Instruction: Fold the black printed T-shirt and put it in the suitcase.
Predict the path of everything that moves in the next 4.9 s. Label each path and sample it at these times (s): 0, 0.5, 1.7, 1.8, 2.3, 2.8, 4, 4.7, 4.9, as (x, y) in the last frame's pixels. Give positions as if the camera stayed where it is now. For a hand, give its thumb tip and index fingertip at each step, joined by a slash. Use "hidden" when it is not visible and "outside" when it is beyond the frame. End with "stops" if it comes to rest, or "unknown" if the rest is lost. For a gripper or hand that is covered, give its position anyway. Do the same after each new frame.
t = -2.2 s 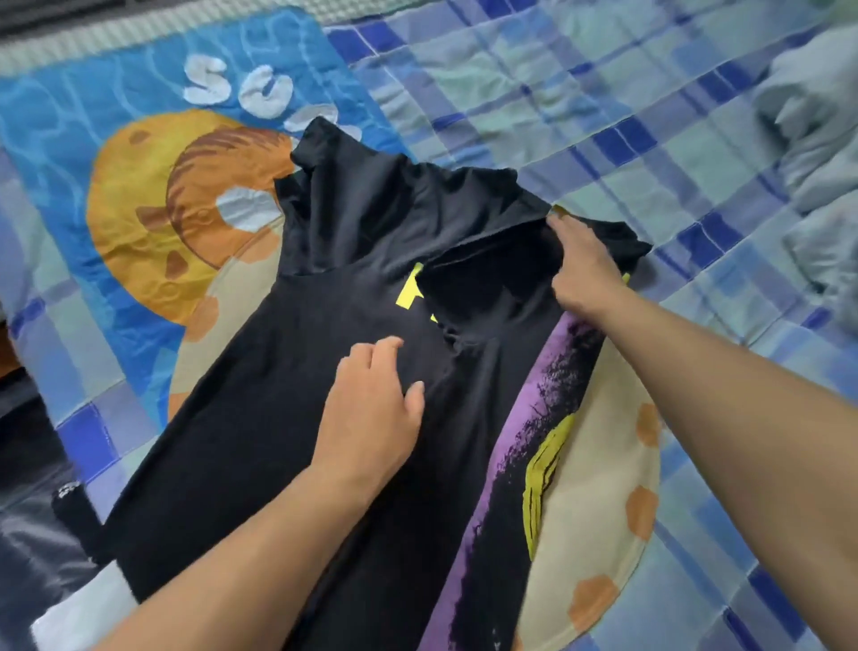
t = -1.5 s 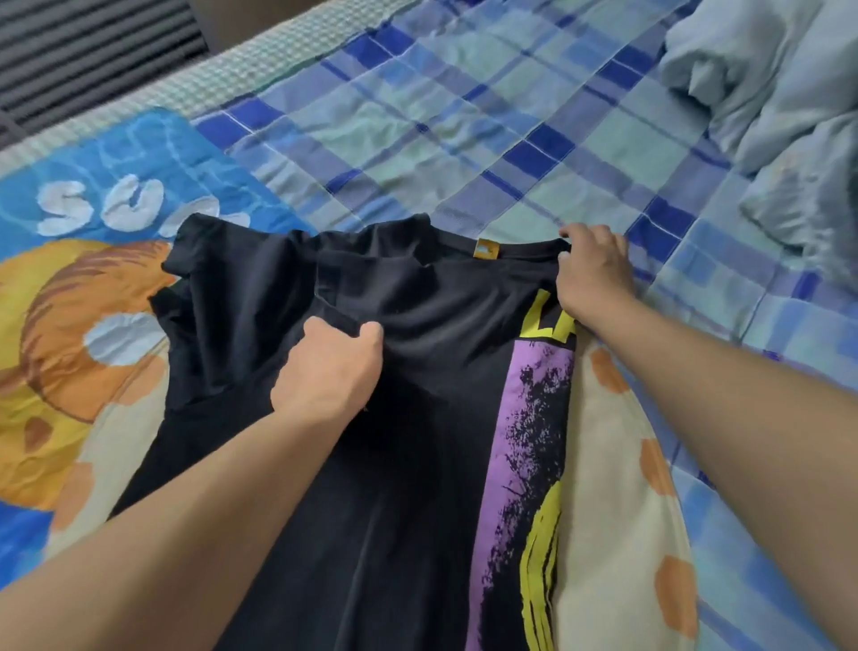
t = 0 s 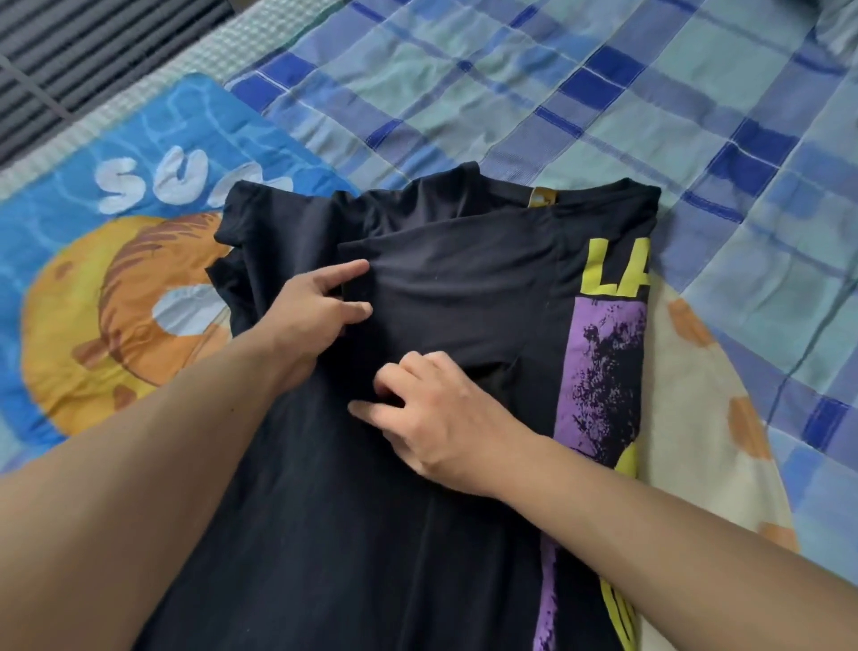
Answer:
black T-shirt with yellow and purple print: (409, 497) (401, 463) (485, 431) (486, 431) (463, 422) (428, 395) (417, 443) (434, 506) (392, 524)
left hand: (371, 310)/(370, 263) (372, 275)/(364, 228) (612, 203)/(612, 200) (623, 196)/(621, 194) (595, 188)/(610, 188) (572, 346)/(564, 275) (244, 262)/(234, 283) (285, 569)/(236, 479) outside
right hand: (387, 426)/(355, 390) (375, 384)/(367, 332) (597, 372)/(617, 371) (594, 358)/(614, 354) (566, 306)/(581, 311) (637, 348)/(666, 338) (448, 282)/(467, 237) (503, 330)/(495, 349) (451, 352)/(462, 359)

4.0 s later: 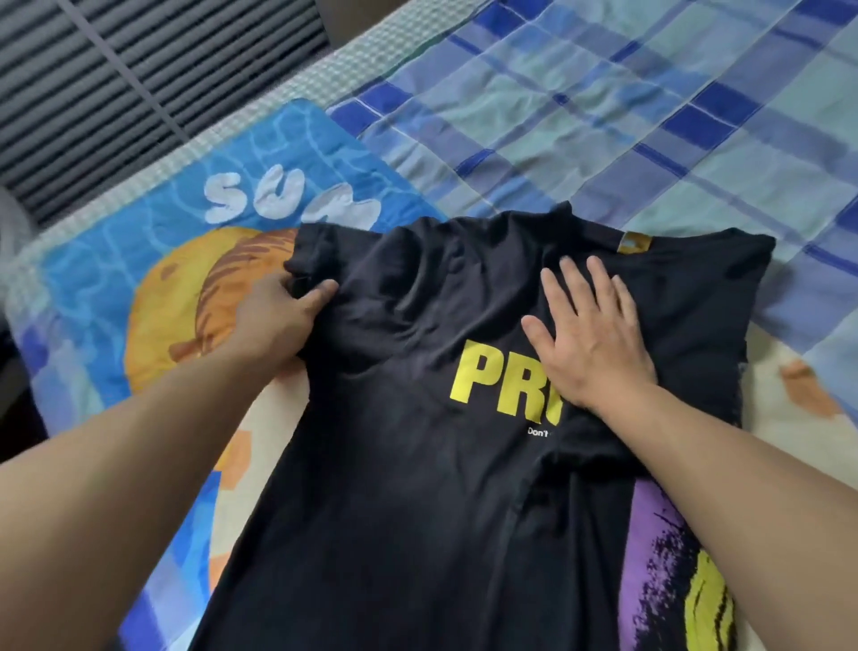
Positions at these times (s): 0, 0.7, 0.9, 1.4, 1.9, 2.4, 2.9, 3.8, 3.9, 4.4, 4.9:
black T-shirt with yellow and purple print: (483, 483) (499, 558) (455, 571) outside outside (590, 629) (581, 639) (531, 599) (519, 618) (452, 603) (379, 646)
left hand: (330, 278)/(317, 297) (345, 601)/(307, 498) outside outside outside outside outside outside outside outside outside
right hand: (530, 317)/(552, 271) (597, 378)/(579, 395) (532, 393)/(547, 404) (642, 270)/(652, 262) (777, 394)/(793, 374) outside (678, 469)/(685, 404) (629, 421)/(635, 365) (628, 425)/(636, 366) (628, 559)/(640, 466) (616, 609)/(541, 522)

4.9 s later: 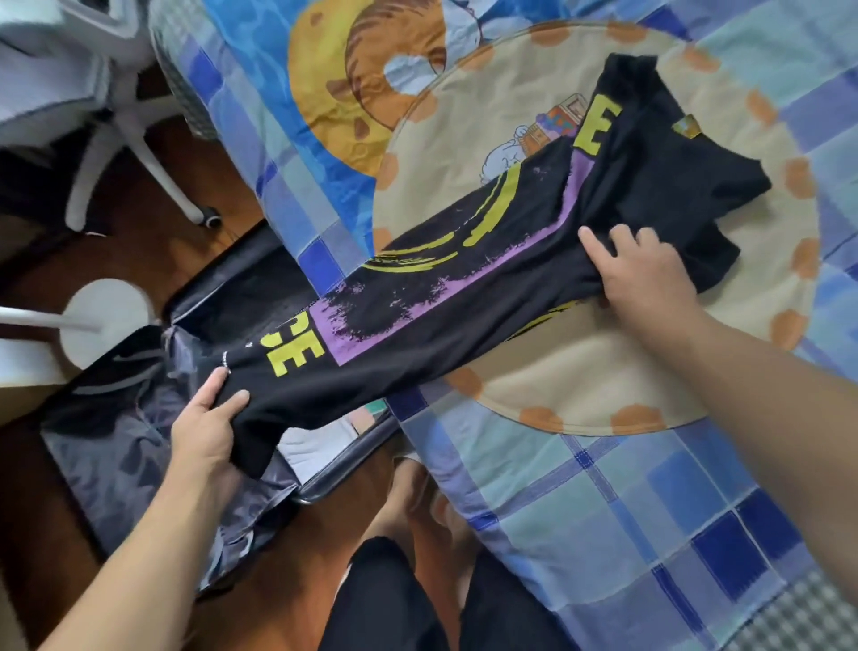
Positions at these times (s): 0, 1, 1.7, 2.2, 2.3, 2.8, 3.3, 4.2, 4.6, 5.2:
black T-shirt with yellow and purple print: (489, 275) (470, 178) (469, 179) (496, 181) (488, 195) (506, 190) (504, 190) (517, 180) (486, 180) (491, 186)
left hand: (250, 396)/(229, 365) (231, 145)/(236, 93) (441, 245)/(458, 224) (457, 264)/(470, 237) (521, 342)/(544, 292) (511, 318)/(521, 317) (538, 308)/(531, 306) (560, 108)/(566, 143) (506, 210)/(507, 225) (602, 211)/(600, 178)
right hand: (629, 284)/(596, 232) (637, 226)/(668, 202) (652, 286)/(650, 310) (654, 330)/(653, 354) (645, 331)/(644, 351) (687, 282)/(684, 278) (622, 372)/(602, 289) (685, 127)/(670, 153) (690, 221)/(688, 225) (732, 167)/(770, 186)

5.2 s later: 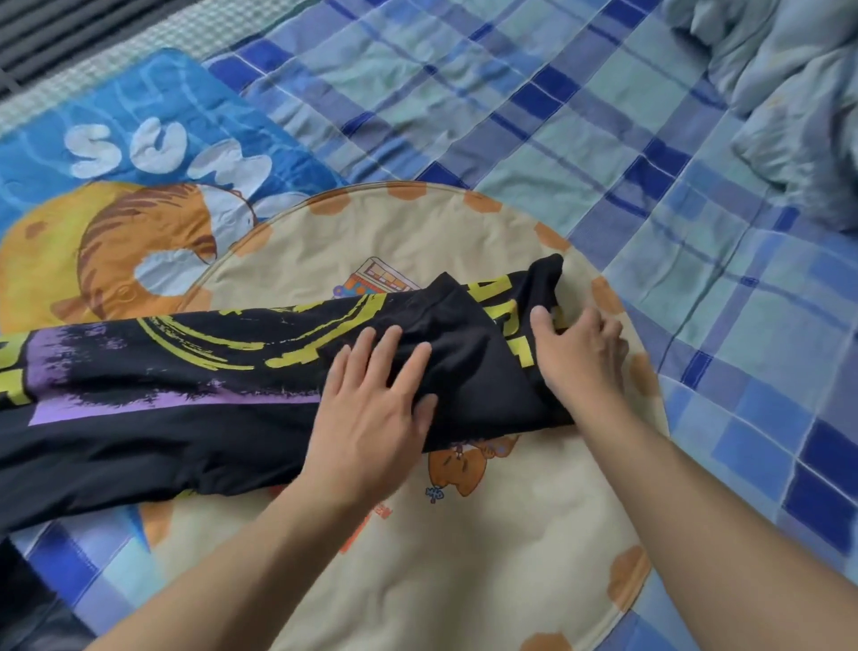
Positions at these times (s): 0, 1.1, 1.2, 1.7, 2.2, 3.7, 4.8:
black T-shirt with yellow and purple print: (288, 389) (306, 384) (315, 384) (322, 381) (338, 388) (415, 380) (409, 378)
left hand: (423, 393)/(413, 349) (137, 439)/(103, 398) (127, 429)/(93, 392) (82, 409)/(19, 391) (161, 399)/(152, 356) (386, 378)/(367, 326) (306, 400)/(322, 368)
right hand: (540, 309)/(582, 312) (424, 345)/(443, 320) (417, 348)/(440, 299) (402, 367)/(417, 318) (352, 374)/(367, 316) (496, 370)/(518, 327) (506, 375)/(508, 361)

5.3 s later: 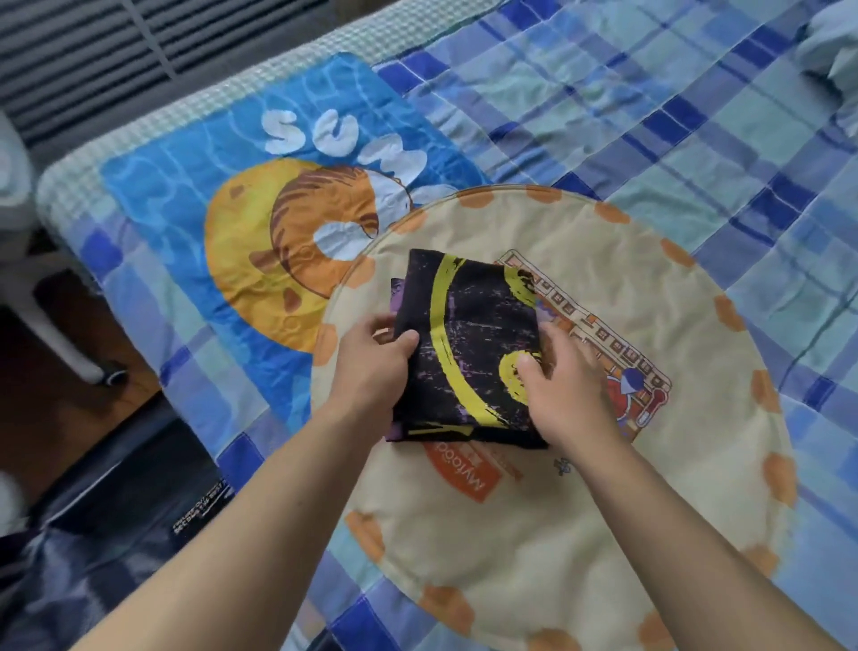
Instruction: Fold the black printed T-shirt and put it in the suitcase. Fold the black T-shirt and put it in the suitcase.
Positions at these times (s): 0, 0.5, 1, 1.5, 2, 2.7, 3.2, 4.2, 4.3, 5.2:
black T-shirt with yellow and purple print: (469, 349) (460, 368) (464, 382) outside (162, 585) (229, 550) stops
left hand: (409, 337)/(409, 325) (459, 325)/(441, 284) (434, 373)/(415, 322) outside (75, 603)/(121, 549) outside unknown
right hand: (527, 352)/(540, 319) (472, 320)/(483, 278) (499, 392)/(512, 340) outside outside/(133, 633) outside unknown

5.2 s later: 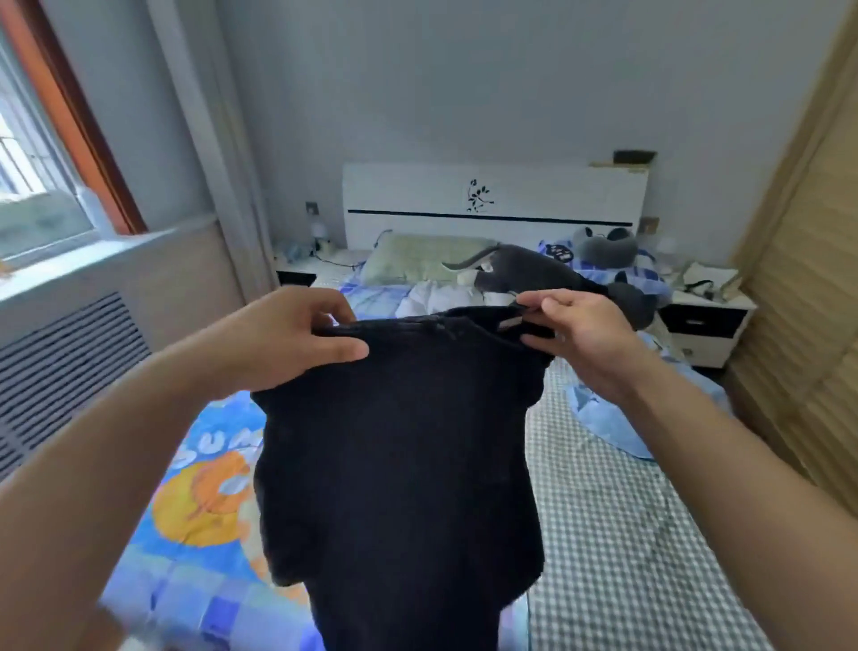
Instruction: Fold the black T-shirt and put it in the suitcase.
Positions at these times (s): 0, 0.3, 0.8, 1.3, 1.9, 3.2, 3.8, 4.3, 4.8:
plain black T-shirt: (409, 470) (307, 410) (355, 503) (395, 495) (451, 475) (608, 444) (594, 456) (626, 528) (692, 488)
left hand: (366, 345)/(352, 341) (300, 269)/(286, 269) (262, 519)/(268, 526) (380, 403)/(378, 401) (429, 514)/(422, 498) (522, 406)/(533, 413) (428, 576)/(450, 569) (519, 502)/(528, 483) (625, 447)/(594, 428)
right hand: (545, 304)/(518, 303) (465, 280)/(451, 276) (436, 401)/(418, 399) (452, 435)/(452, 380) (501, 395)/(483, 385) (643, 351)/(620, 344) (648, 331)/(637, 317) (581, 567)/(543, 487) (595, 371)/(597, 368)

